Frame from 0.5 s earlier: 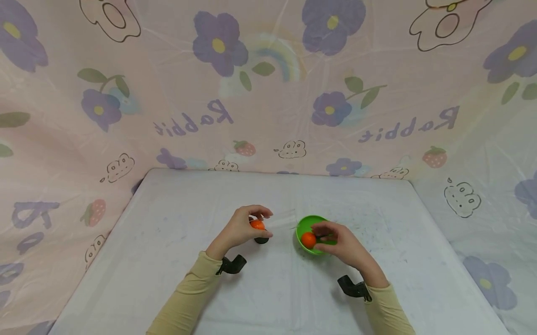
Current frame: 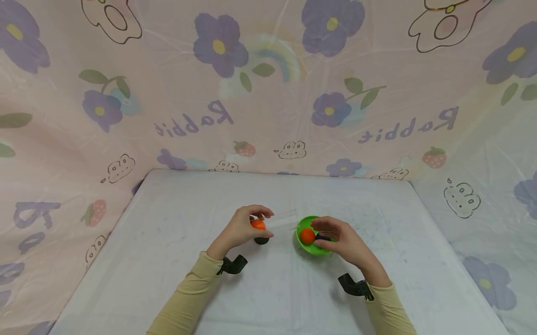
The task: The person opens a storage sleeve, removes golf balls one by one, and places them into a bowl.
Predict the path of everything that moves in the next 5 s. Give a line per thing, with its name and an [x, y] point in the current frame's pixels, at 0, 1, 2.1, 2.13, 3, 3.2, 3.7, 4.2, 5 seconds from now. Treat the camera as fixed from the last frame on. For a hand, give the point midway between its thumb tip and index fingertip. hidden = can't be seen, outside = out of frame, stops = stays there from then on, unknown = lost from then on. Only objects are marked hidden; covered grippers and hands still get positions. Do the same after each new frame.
orange golf ball: [258, 226] [260, 226] [259, 224] [259, 224] [261, 221] [266, 222] [294, 226] [300, 226] [310, 222]
right hand: [317, 234] [307, 225] [302, 227] [302, 227] [302, 227] [302, 227] [302, 228] [303, 228] [315, 224]

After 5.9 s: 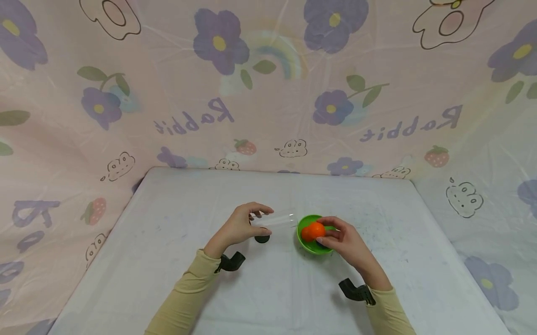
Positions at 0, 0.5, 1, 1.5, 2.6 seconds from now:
clear plastic storage tube: [274, 221] [274, 220] [273, 218] [275, 216] [279, 206]
orange golf ball: [317, 231] [315, 238] [313, 242] stops
left hand: [274, 225] [274, 223] [274, 223] [277, 221] [283, 210]
right hand: [321, 233] [318, 241] [315, 243] [317, 240] [321, 223]

